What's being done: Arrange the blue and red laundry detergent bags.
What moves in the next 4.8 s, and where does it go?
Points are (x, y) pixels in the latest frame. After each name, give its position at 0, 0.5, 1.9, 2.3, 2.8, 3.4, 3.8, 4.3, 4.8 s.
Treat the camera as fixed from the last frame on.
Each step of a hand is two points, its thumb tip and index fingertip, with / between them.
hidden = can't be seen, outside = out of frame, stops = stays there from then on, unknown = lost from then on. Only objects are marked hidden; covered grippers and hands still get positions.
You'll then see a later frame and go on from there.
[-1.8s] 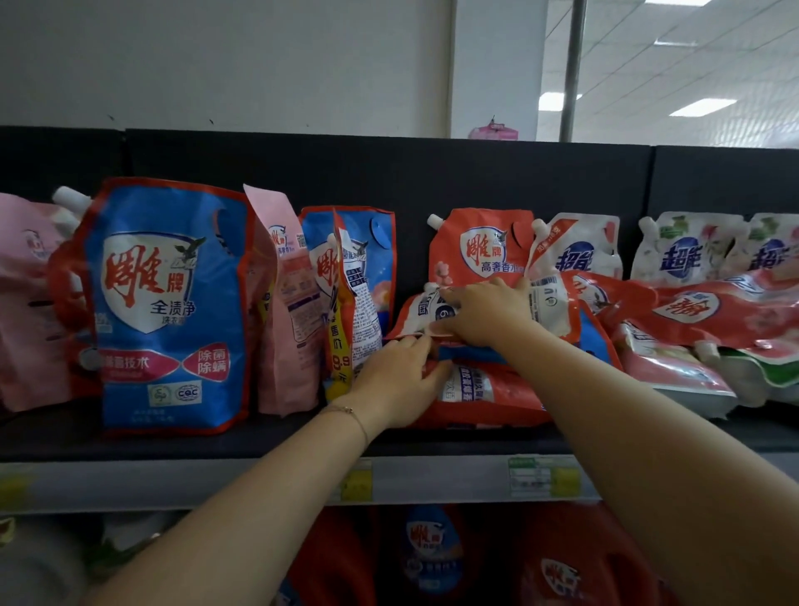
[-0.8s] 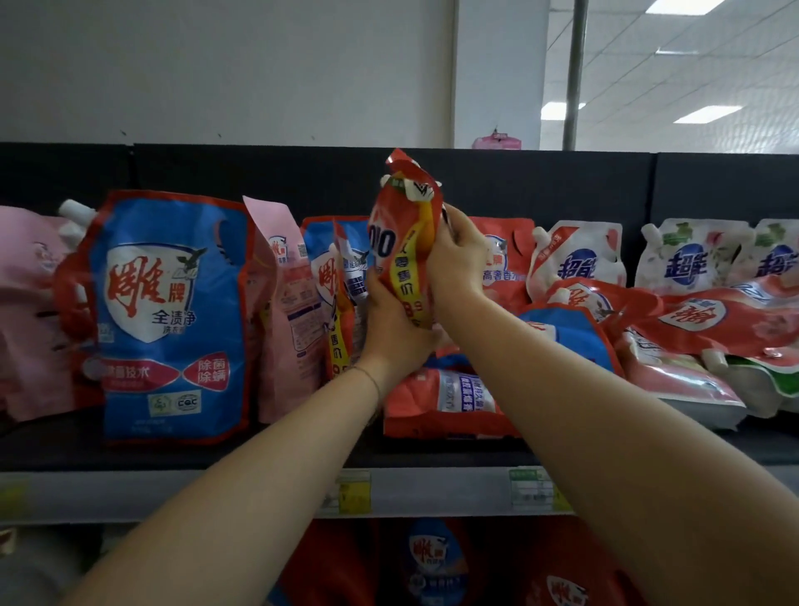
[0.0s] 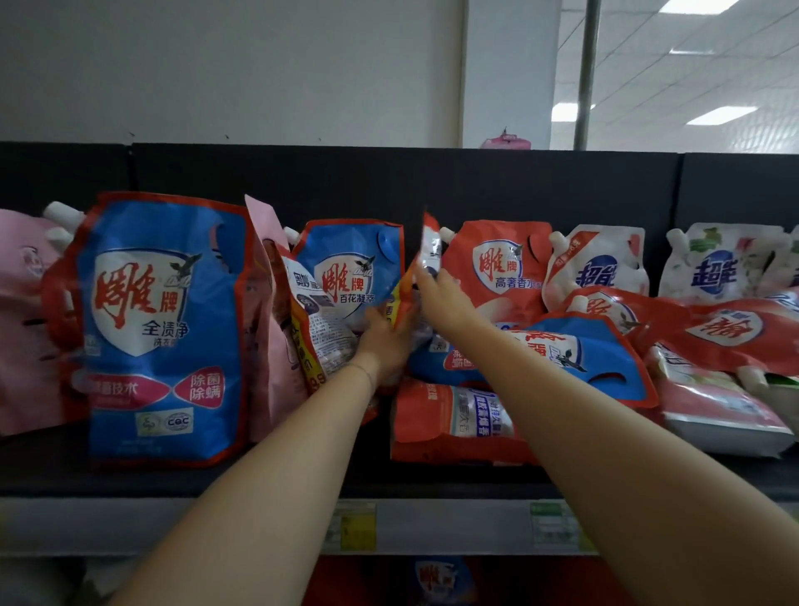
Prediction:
red and yellow OMO detergent pouch: (416, 287) (425, 280) (473, 291) stops
blue detergent pouch with red trim: (537, 356) (537, 356) (514, 316) (481, 320) (486, 315) (479, 315) (530, 236) (498, 309) (500, 316)
red detergent pouch: (468, 422) (468, 422) (468, 422) (468, 422) (468, 422) (496, 411) (493, 334) (383, 331) (384, 333)
left hand: (414, 313)/(395, 317) (421, 321)/(402, 291) (493, 303)/(490, 316) (541, 442)/(513, 396) (480, 375)/(457, 389) (530, 419)/(509, 397) (418, 329)/(430, 334) (321, 331)/(343, 336) (322, 328)/(333, 337)
right hand: (417, 272)/(421, 282) (419, 310)/(424, 306) (520, 308)/(531, 353) (486, 294)/(492, 310) (502, 287)/(493, 285) (491, 283)/(486, 284) (496, 274)/(487, 269) (495, 289)/(487, 299) (482, 292)/(485, 306)

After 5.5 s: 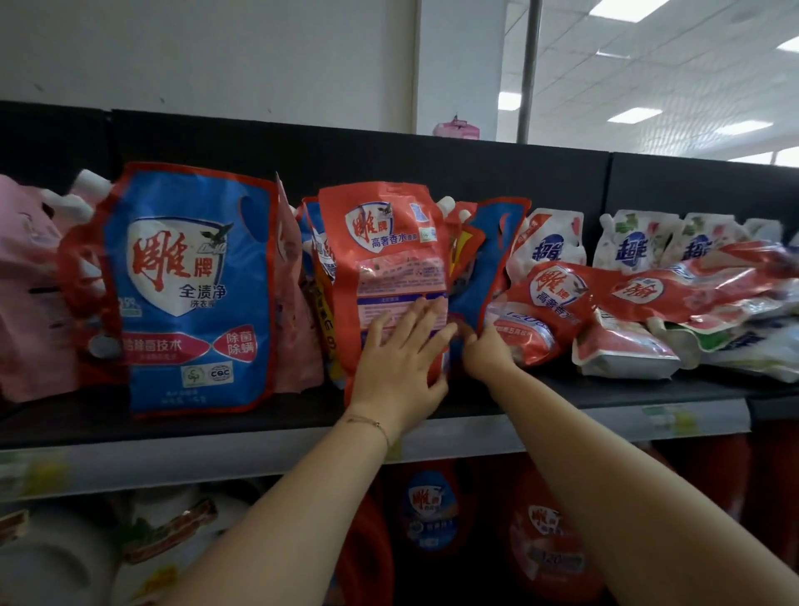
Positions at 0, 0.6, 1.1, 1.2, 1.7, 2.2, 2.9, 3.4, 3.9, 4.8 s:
red and yellow OMO detergent pouch: (463, 250) (463, 250) (463, 250) (463, 250) (463, 250) (463, 250) (429, 243) hidden hidden (452, 260)
blue detergent pouch with red trim: (482, 275) (501, 280) (488, 282) (485, 277) (494, 276) (488, 287) stops
red detergent pouch: (387, 287) (386, 292) (386, 292) (388, 293) (384, 291) (360, 287) (358, 289) (357, 289) (369, 283) (357, 294)
left hand: (441, 371)/(445, 323) (441, 369)/(445, 321) (443, 369)/(440, 327) (446, 372)/(442, 333) (431, 370)/(441, 324) (403, 363)/(415, 311) (407, 370)/(417, 318) (412, 371)/(418, 319) (427, 372)/(427, 337) (564, 358)/(537, 319)
right hand: (465, 330)/(468, 317) (477, 332)/(474, 330) (469, 324)/(485, 301) (453, 343)/(490, 299) (466, 349)/(515, 285) (459, 359)/(445, 327) (428, 256)/(410, 282) (425, 243)/(405, 274) (431, 292)/(430, 287) (597, 308)/(593, 321)

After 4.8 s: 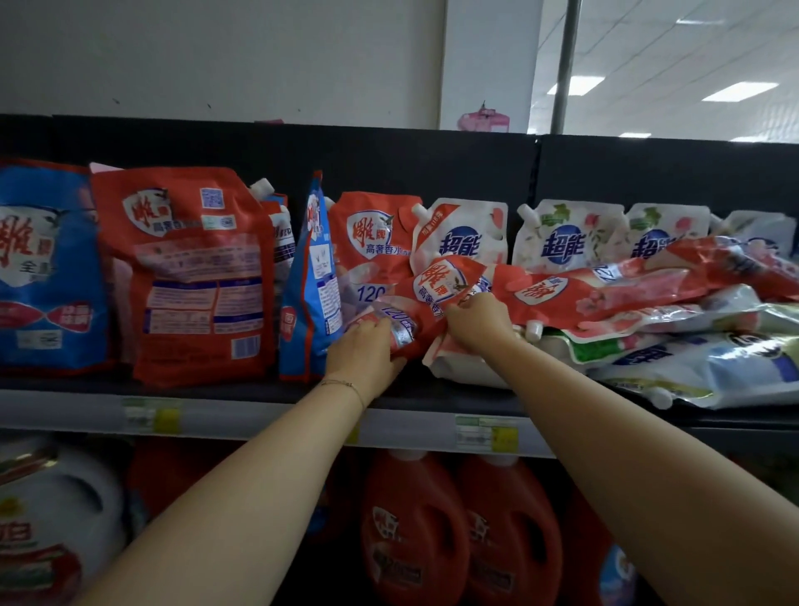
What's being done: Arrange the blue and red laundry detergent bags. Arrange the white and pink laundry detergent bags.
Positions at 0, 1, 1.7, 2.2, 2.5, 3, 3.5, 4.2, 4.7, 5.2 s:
red detergent pouch: (415, 310) (384, 281) (397, 273) stops
white and pink detergent pouch: (459, 356) (459, 356) (492, 332) (477, 330) (467, 333) (470, 330) (467, 325) (456, 276) (451, 276) (456, 271)
left hand: (405, 356)/(389, 313) (384, 351)/(358, 332) (446, 340)/(431, 352) (438, 310)/(432, 333) (431, 322)/(434, 330) (472, 295)/(484, 309) (480, 325)/(472, 325) (450, 306)/(443, 292) (449, 295)/(417, 259) (474, 327)/(477, 312)
right hand: (448, 305)/(447, 319) (378, 209)/(378, 227) (496, 299)/(492, 303) (480, 303)/(479, 290) (465, 310)/(464, 283) (466, 323)/(471, 288) (470, 327)/(475, 320) (463, 350)/(461, 315) (454, 369)/(452, 323) (500, 338)/(486, 313)

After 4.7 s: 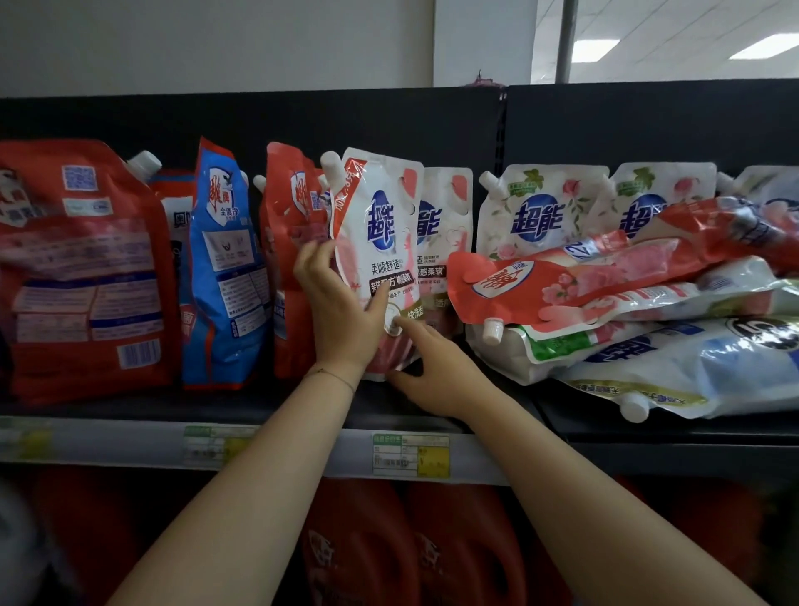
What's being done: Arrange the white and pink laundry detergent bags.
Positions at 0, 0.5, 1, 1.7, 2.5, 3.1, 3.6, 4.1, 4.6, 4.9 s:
white and pink detergent pouch: (378, 260) (380, 253) (378, 248) (368, 251) (332, 265) stops
red detergent pouch: (562, 277) (562, 277) (571, 273) (524, 245) (375, 255) (372, 247) (376, 246) (386, 253) (405, 240) (436, 240)
left hand: (383, 283)/(334, 241) (412, 321)/(419, 302) (409, 325)/(411, 308) (466, 330)/(419, 281) (417, 252)/(302, 220) (450, 323)/(448, 254) (447, 380)/(449, 271) (428, 360)/(453, 261) (454, 355)/(472, 283) (443, 360)/(480, 296)
right hand: (389, 371)/(392, 316) (442, 333)/(428, 303) (485, 324)/(490, 300) (486, 222)/(474, 204) (421, 205)/(434, 124) (447, 340)/(456, 250) (427, 332)/(456, 263) (428, 369)/(438, 314) (448, 364)/(450, 366) (459, 367)/(460, 367)

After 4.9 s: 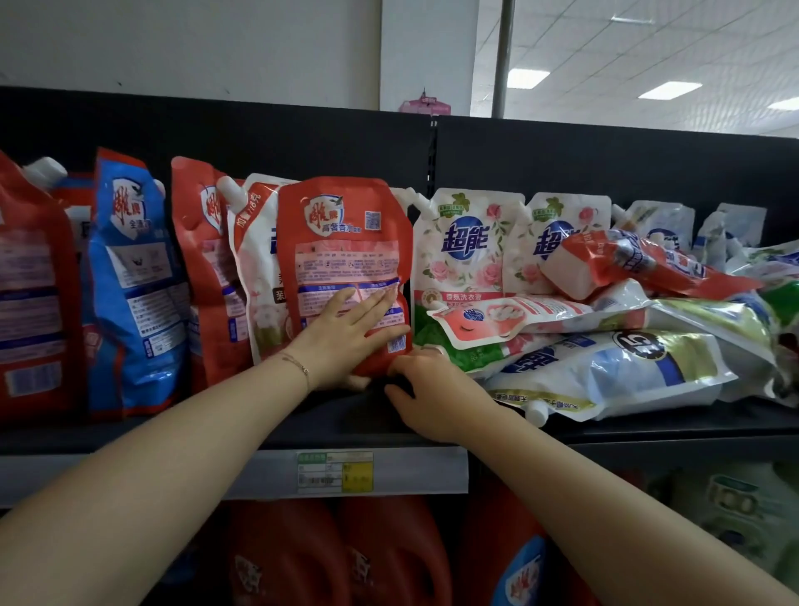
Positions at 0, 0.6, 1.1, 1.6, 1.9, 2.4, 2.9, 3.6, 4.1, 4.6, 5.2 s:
red detergent pouch: (346, 272) (370, 274) (416, 274) stops
white and pink detergent pouch: (514, 316) (514, 316) (514, 316) (520, 307) (511, 305) (534, 253) (479, 208) (307, 299) stops
small pink and white floral pouch: hidden hidden hidden hidden hidden hidden hidden (523, 337) (523, 337) (514, 345) (517, 316)
left hand: (375, 375)/(410, 313) (423, 356)/(429, 299) (508, 356)/(480, 312) (494, 294)/(489, 308) (505, 302)/(488, 280) (521, 321)/(451, 264) (520, 354)/(506, 312) (258, 340)/(231, 321) (369, 330)/(364, 326) (510, 352)/(498, 336) (543, 343)/(527, 331)
right hand: (387, 383)/(389, 382) (419, 365)/(423, 383) (520, 341)/(510, 336) (538, 334)/(537, 289) (549, 306)/(534, 297) (598, 231)/(586, 248) (566, 160)/(559, 198) (351, 303)/(348, 318) (395, 334)/(406, 342) (525, 330)/(524, 346) (528, 303)/(519, 311)

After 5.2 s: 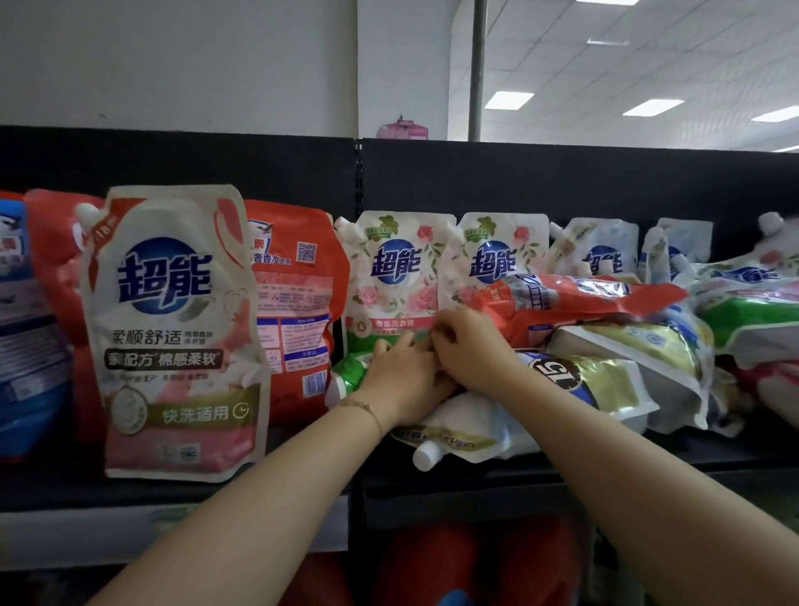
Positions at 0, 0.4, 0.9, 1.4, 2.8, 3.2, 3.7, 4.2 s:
small pink and white floral pouch: (431, 344) (429, 347) (434, 351) (434, 350) (391, 288) (352, 309) (358, 302) (355, 301)
left hand: (459, 372)/(451, 357) (450, 373)/(449, 347) (446, 356)/(460, 355) (430, 337)/(437, 354) (345, 281)/(364, 298) (337, 325)/(322, 305) (376, 358)/(376, 351) (418, 397)/(426, 400)
right hand: (442, 329)/(435, 338) (439, 332)/(445, 348) (461, 323)/(457, 311) (486, 300)/(462, 297) (391, 354)/(386, 284) (363, 360)/(361, 329) (431, 392)/(425, 378) (474, 465)/(446, 401)

